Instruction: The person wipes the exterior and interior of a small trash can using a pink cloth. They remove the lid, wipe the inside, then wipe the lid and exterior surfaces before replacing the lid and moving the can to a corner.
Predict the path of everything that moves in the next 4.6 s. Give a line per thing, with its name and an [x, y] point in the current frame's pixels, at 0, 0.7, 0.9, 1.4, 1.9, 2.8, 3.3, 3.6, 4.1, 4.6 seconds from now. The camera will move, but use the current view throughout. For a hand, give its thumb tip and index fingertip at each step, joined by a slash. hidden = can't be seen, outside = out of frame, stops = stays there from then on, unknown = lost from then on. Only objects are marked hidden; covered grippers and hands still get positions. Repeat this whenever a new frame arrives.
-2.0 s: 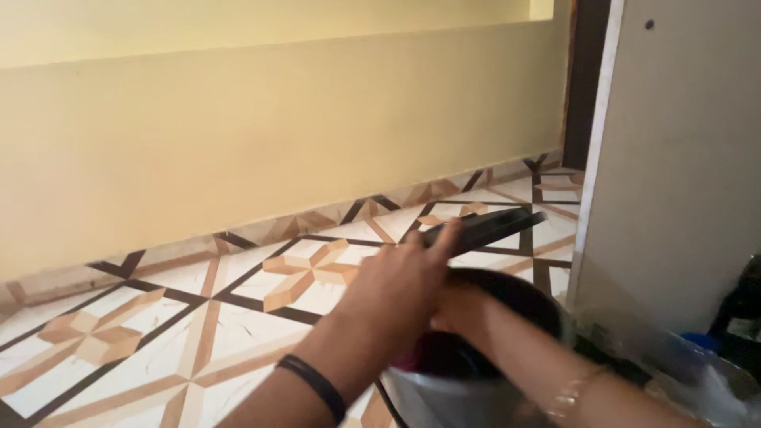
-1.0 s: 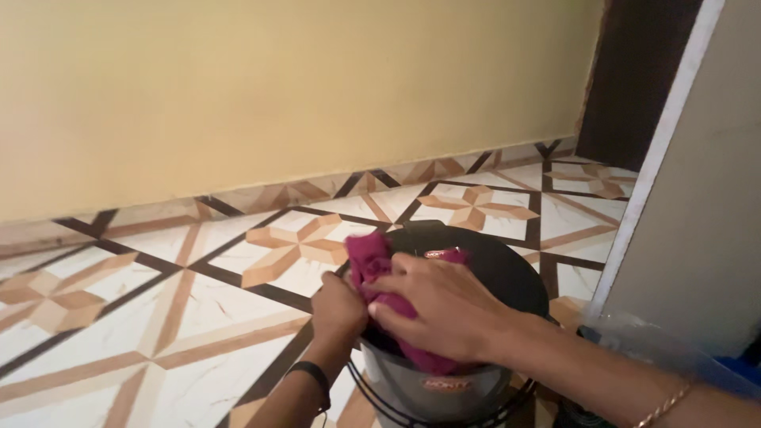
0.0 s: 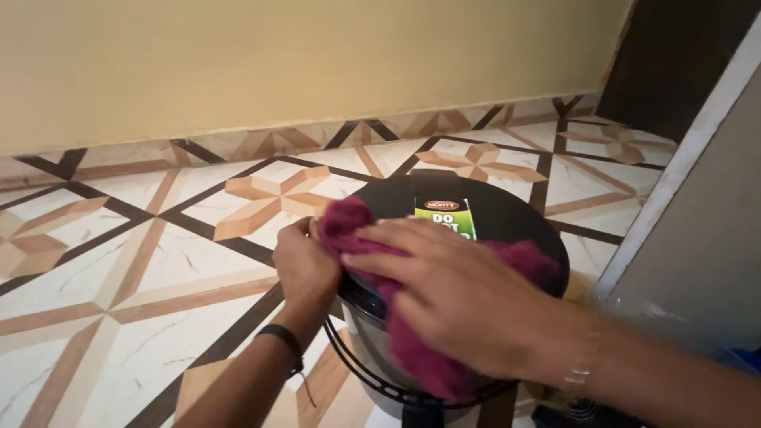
small gray pedal trash can with black lid: [442, 307] [451, 307] [459, 309] [451, 315] [435, 321] [434, 302] [422, 308] [428, 300] [430, 307] [435, 284]
pink cloth: [422, 297] [428, 189] [402, 264] [408, 277] [464, 200] [525, 232] [458, 194] [397, 210] [436, 222] [519, 34]
left hand: [319, 219]/[331, 230] [324, 215]/[331, 223] [327, 217]/[328, 219] [328, 213]/[335, 222] [359, 218]/[351, 153] [410, 201]/[373, 187] [359, 203]/[319, 153] [323, 211]/[300, 187] [320, 222]/[288, 212] [403, 177]/[388, 162]
right hand: [412, 290]/[369, 258] [417, 187]/[386, 171] [387, 238]/[353, 221] [398, 269]/[371, 239] [445, 214]/[470, 193] [504, 214]/[481, 184] [430, 200]/[422, 182] [395, 214]/[365, 193] [439, 237]/[398, 233] outside

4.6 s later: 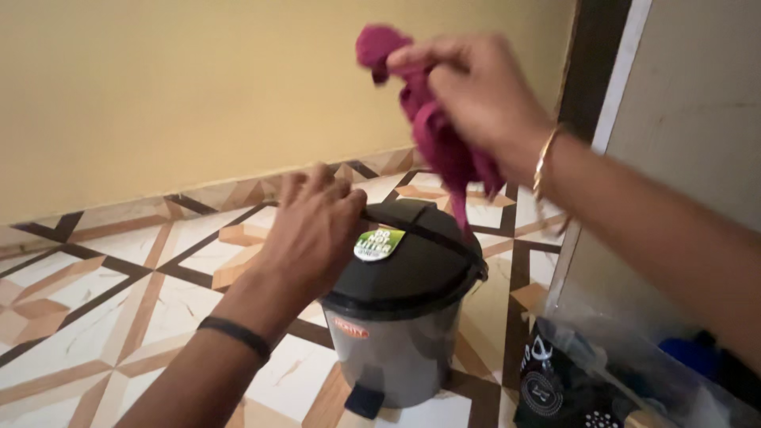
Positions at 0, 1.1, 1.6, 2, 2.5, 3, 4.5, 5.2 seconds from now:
small gray pedal trash can with black lid: [398, 303] [334, 319] [328, 322] [286, 349] [278, 372] [364, 356] [362, 375] [363, 345]
pink cloth: [430, 119] [365, 209] [458, 242] [384, 187] [380, 273] [421, 230] [364, 291] [415, 297]
left hand: [366, 222]/[353, 211] [354, 189]/[347, 194] [332, 175]/[346, 145] [276, 210]/[255, 219] [241, 200]/[240, 202] [288, 305]/[270, 235] [285, 278]/[284, 266] [279, 292]/[279, 282]
right hand: [435, 79]/[394, 66] [378, 207]/[369, 188] [442, 222]/[444, 213] [366, 155]/[358, 148] [359, 248]/[366, 225] [417, 214]/[427, 203] [337, 309]/[339, 280] [393, 268]/[386, 292]

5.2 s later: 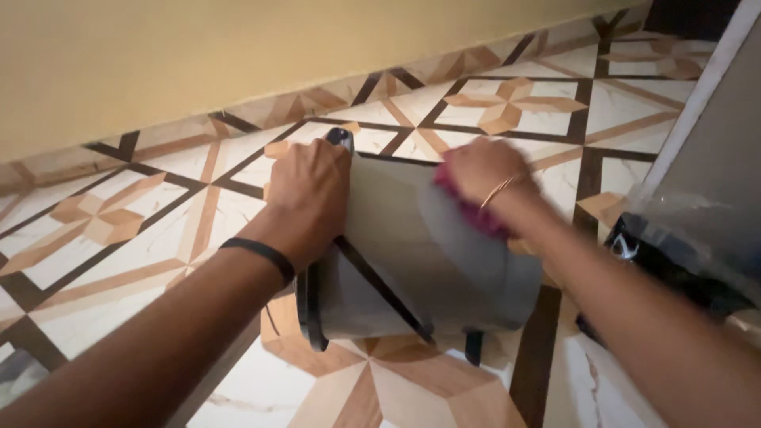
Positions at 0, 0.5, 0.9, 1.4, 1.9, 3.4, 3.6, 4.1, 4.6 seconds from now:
small gray pedal trash can with black lid: [416, 250] [410, 248] [415, 245] [428, 231] [458, 223] [426, 229] [431, 235] [423, 228] [418, 229]
pink cloth: [473, 200] [472, 202] [516, 211] [492, 204] [496, 190] [500, 208] [490, 202] [467, 260] [452, 214]
left hand: [326, 193]/[326, 184] [329, 177]/[331, 175] [330, 177]/[331, 173] [355, 171]/[358, 167] [380, 160]/[380, 161] [353, 192]/[378, 137] [368, 184]/[383, 130] [348, 165]/[350, 150] [387, 195]/[320, 147]
right hand: [449, 168]/[440, 196] [459, 184]/[447, 183] [502, 167]/[483, 160] [471, 153]/[456, 147] [471, 137]/[479, 144] [506, 166]/[488, 170] [437, 185]/[424, 167] [428, 186]/[424, 188] [405, 183]/[407, 159]

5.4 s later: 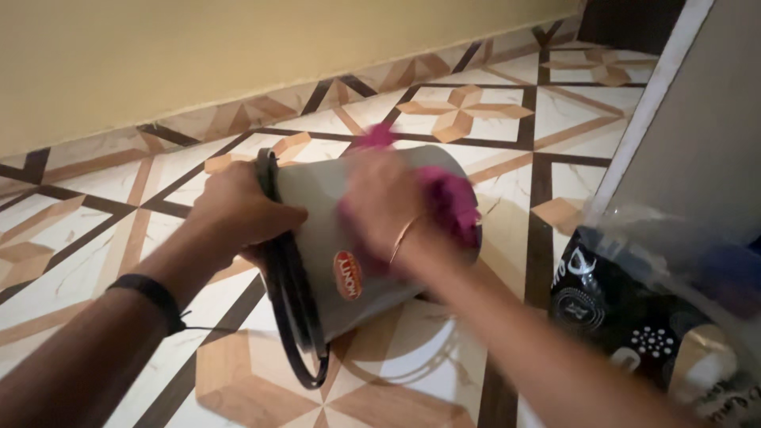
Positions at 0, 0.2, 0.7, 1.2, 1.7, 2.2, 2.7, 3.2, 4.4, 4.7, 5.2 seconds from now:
small gray pedal trash can with black lid: [357, 250] [351, 252] [332, 198] [330, 219] [355, 263] [330, 257] [322, 193] [312, 205] [349, 255] stops
pink cloth: [428, 208] [398, 220] [408, 275] [375, 232] [379, 300] [421, 332] [461, 201] [427, 224] [474, 226] [383, 80] [361, 9]
left hand: [300, 218]/[272, 205] [282, 209]/[264, 204] [342, 270]/[268, 218] [259, 175]/[229, 164] [281, 175]/[241, 202] [244, 173]/[226, 202] [243, 254]/[260, 273] [307, 310]/[315, 303] [270, 244]/[225, 168] [396, 230]/[377, 155] [262, 23]/[255, 41]
right hand: [352, 168]/[349, 166] [353, 255]/[332, 199] [382, 228]/[372, 193] [357, 159]/[350, 131] [360, 164]/[349, 167] [456, 216]/[468, 178] [439, 126]/[462, 92] [423, 165]/[420, 129] [481, 80]/[460, 66] outside outside

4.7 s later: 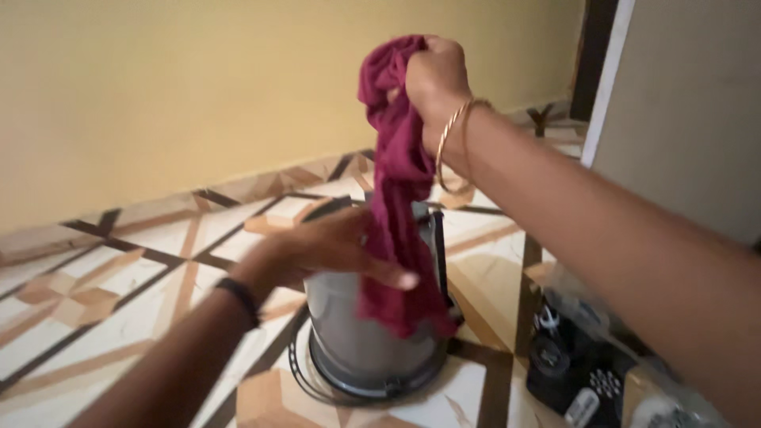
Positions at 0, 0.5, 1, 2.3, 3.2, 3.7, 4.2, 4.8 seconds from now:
small gray pedal trash can with black lid: [371, 303] [371, 303] [366, 287] [391, 307] [408, 295] [410, 282] [325, 250] [347, 264]
pink cloth: [398, 184] [385, 135] [393, 217] [404, 261] [404, 245] [428, 200] [448, 267] [455, 305]
left hand: [404, 279]/[393, 230] [321, 141]/[313, 147] [312, 234]/[305, 217] [330, 230]/[333, 213] [346, 336]/[338, 346] [315, 284]/[312, 284] [312, 169]/[310, 165] [424, 260]/[438, 230]
right hand: [406, 69]/[384, 55] [387, 119]/[382, 112] [395, 194]/[388, 193] [441, 239]/[419, 239] [388, 248]/[378, 223] [406, 178]/[434, 202] [419, 234]/[435, 237] [434, 271]/[438, 276]

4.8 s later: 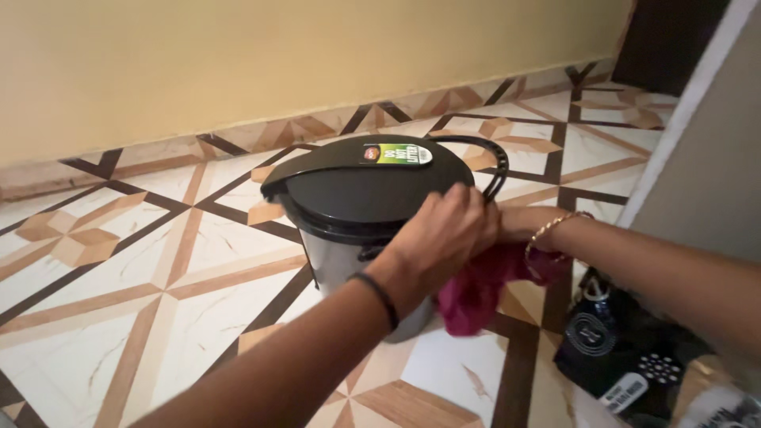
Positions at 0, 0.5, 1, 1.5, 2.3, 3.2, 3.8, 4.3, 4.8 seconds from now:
small gray pedal trash can with black lid: [371, 232] [380, 245] [380, 245] [380, 245] [394, 212] [407, 207] [419, 208] [447, 229] [438, 212]
pink cloth: [485, 283] [538, 123] outside [406, 101] [345, 195] [353, 196] [353, 202] [387, 218] [516, 181]
left hand: [462, 232]/[482, 198] [556, 149]/[545, 31] outside [335, 130]/[308, 104] [323, 163]/[318, 173] [320, 169]/[338, 180] [333, 184]/[341, 193] [340, 170]/[338, 182] [450, 250]/[408, 230]
right hand: [464, 244]/[467, 250] [523, 46]/[534, 66] outside [413, 56]/[401, 48] [339, 205]/[318, 163] [363, 222]/[351, 190] [348, 185]/[339, 186] [416, 230]/[388, 192] [503, 150]/[510, 132]

